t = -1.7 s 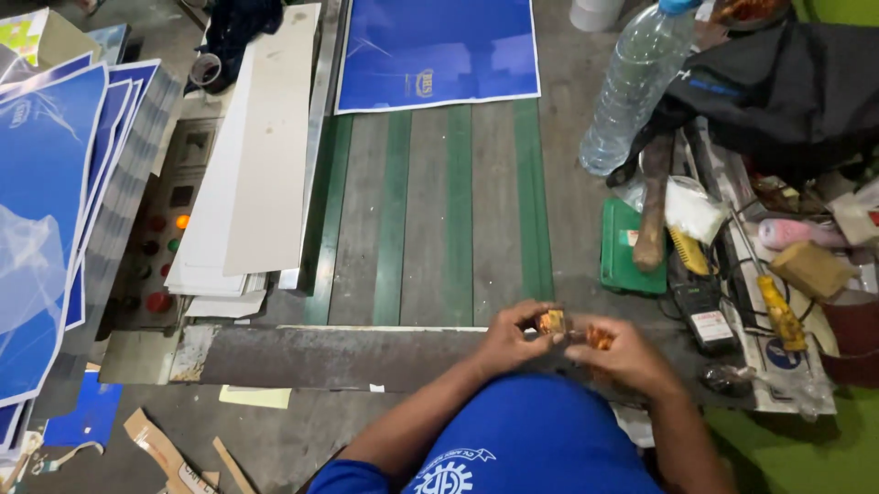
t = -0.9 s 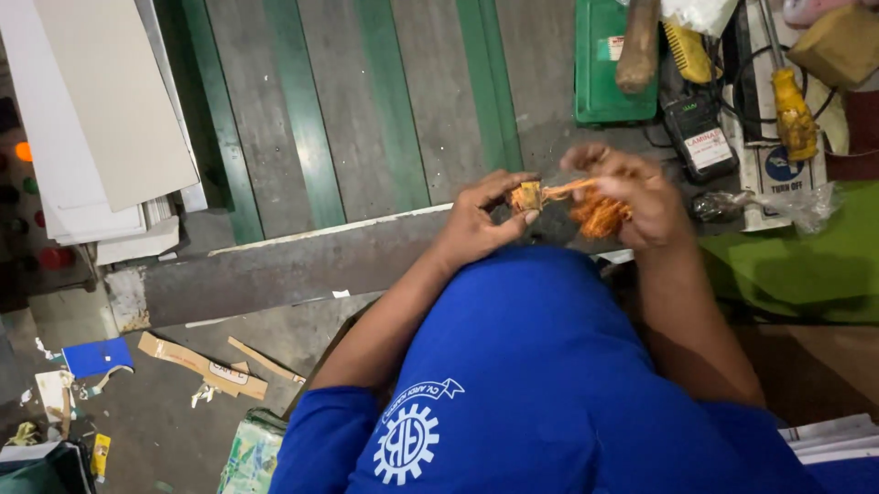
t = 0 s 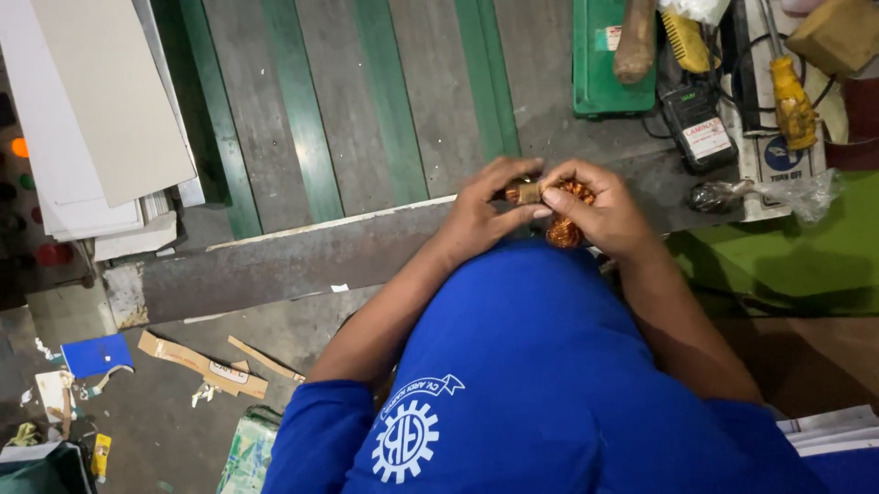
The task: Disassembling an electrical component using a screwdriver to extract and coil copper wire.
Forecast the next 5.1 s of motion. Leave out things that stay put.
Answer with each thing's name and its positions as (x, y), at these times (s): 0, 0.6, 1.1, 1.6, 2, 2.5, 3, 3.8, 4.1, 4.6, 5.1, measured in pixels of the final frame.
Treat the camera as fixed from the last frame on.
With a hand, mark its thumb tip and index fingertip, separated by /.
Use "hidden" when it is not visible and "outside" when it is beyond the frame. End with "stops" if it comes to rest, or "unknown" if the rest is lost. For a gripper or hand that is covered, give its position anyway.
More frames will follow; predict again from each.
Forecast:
copper wire bundle: (567, 224) (602, 208) (605, 207) (593, 227) (615, 213) (604, 209) (584, 222) (581, 205) (600, 203) (617, 165) (591, 218)
small yellowish coil bobbin: (527, 193) (524, 195) (518, 182) (510, 180) (526, 186) (531, 187) (527, 190) (530, 193) (536, 184) stops
left hand: (540, 211)/(537, 162) (522, 186)/(529, 177) (507, 168)/(517, 167) (502, 167)/(514, 166) (511, 172)/(524, 173) (517, 175)/(519, 180) (514, 174)/(514, 183) (513, 173)/(506, 175) (520, 167)/(513, 174) (511, 168)/(515, 180) (516, 165)/(520, 155)
right hand: (549, 194)/(547, 195) (611, 161)/(614, 144) (611, 172)/(609, 187) (564, 210)/(561, 208) (625, 164)/(629, 145) (616, 154)/(612, 170) (553, 215)/(546, 184) (563, 202)/(569, 158) (577, 169)/(575, 176) (663, 108)/(645, 131) (557, 193)/(556, 181)

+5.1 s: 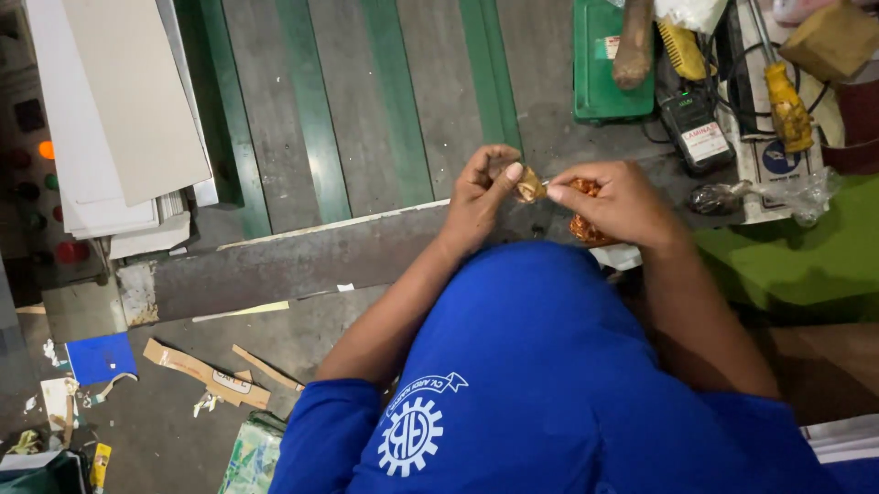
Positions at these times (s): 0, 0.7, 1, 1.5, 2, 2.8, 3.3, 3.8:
copper wire bundle: (588, 220) (614, 223) (611, 193) (620, 200) (671, 177) (767, 196) outside (763, 243)
small yellowish coil bobbin: (529, 185) (517, 182) (522, 190) (511, 195) (501, 188) (499, 178) hidden hidden
left hand: (514, 168)/(518, 159) (517, 178)/(516, 180) (522, 185)/(519, 186) (507, 186)/(508, 187) (496, 181)/(496, 180) (492, 177)/(493, 172) (667, 305)/(665, 276) (694, 312)/(716, 292)
right hand: (554, 195)/(554, 185) (595, 184)/(598, 189) (642, 139)/(631, 156) (592, 188)/(592, 166) (707, 137)/(711, 147) (834, 168)/(823, 189) outside outside/(806, 186)

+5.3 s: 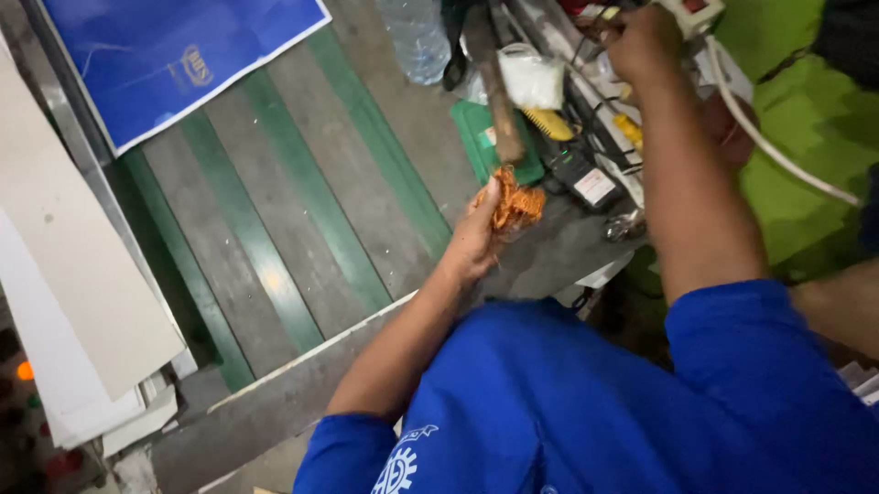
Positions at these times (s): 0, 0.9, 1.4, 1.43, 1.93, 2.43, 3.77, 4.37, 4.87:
copper wire bundle: (516, 204) (531, 225) (480, 207) (479, 213) (504, 225) (550, 356) (509, 315) (531, 346) (599, 370)
blue plastic bag: hidden hidden hidden hidden (543, 292) (543, 292) (543, 292) (543, 314) (621, 313)
left hand: (493, 181)/(516, 185) (530, 240)/(526, 211) (494, 204)/(488, 172) (486, 202)/(487, 171) (477, 236)/(497, 204) (532, 338)/(545, 279) (507, 281)/(508, 252) (536, 280)/(544, 262) (499, 243)/(514, 245)
right hand: (607, 34)/(618, 24) (720, 21)/(729, 25) (541, 198)/(535, 185) (527, 209)/(523, 194) (508, 246)/(525, 200) (542, 352)/(561, 325) (474, 313)/(474, 312) (524, 342)/(523, 338) (601, 358)/(603, 349)

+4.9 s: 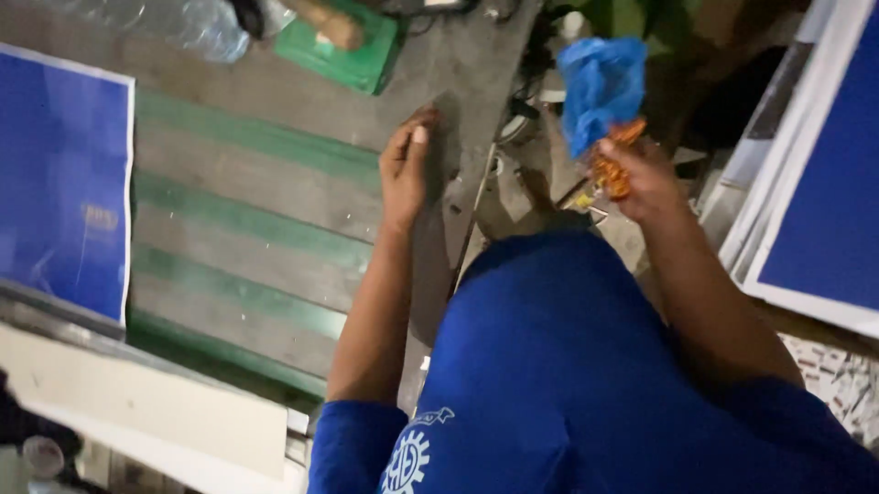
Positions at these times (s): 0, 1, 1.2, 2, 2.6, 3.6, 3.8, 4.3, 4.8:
copper wire bundle: (615, 158) (691, 119) (769, 131) (610, 125) (495, 82) (439, 127) (448, 105) hidden hidden
blue plastic bag: (600, 88) (671, 17) (749, 48) (534, 47) (421, 108) (436, 92) (440, 108) (437, 82) (445, 97)
left hand: (412, 135)/(429, 123) (553, 164)/(514, 113) (650, 159)/(641, 87) (462, 144)/(460, 97) (392, 162)/(347, 157) (399, 135)/(391, 128) (391, 139)/(385, 135) (404, 132)/(392, 130) (397, 139)/(388, 134)
right hand: (607, 146)/(604, 136) (683, 95)/(677, 93) (783, 101)/(768, 108) (593, 130)/(595, 125) (489, 105)/(470, 75) (448, 142)/(427, 112) (470, 133)/(427, 113) (454, 110)/(440, 90) (448, 104)/(426, 97)

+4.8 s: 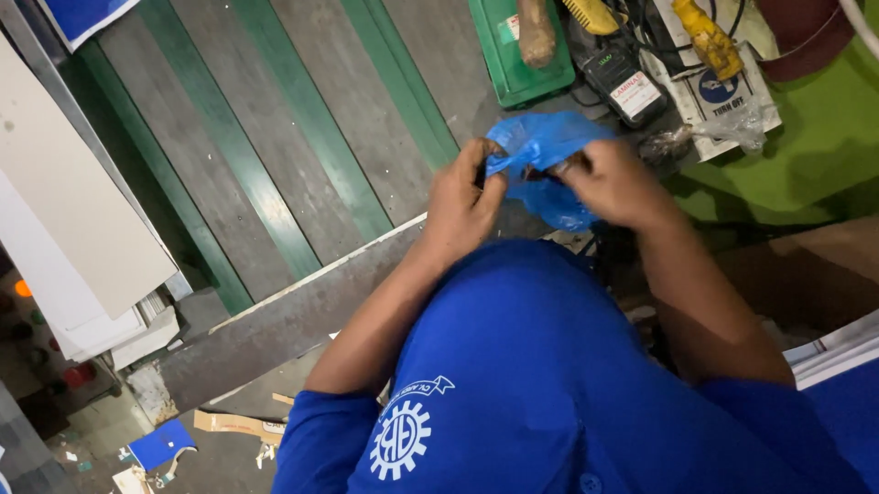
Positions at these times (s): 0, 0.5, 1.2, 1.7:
left hand: (498, 167)/(495, 156) (511, 174)/(509, 169) (509, 176)/(509, 175) (497, 171)/(491, 168)
right hand: (552, 176)/(542, 154) (539, 169)/(537, 159) (539, 178)/(534, 173) (572, 163)/(579, 157)

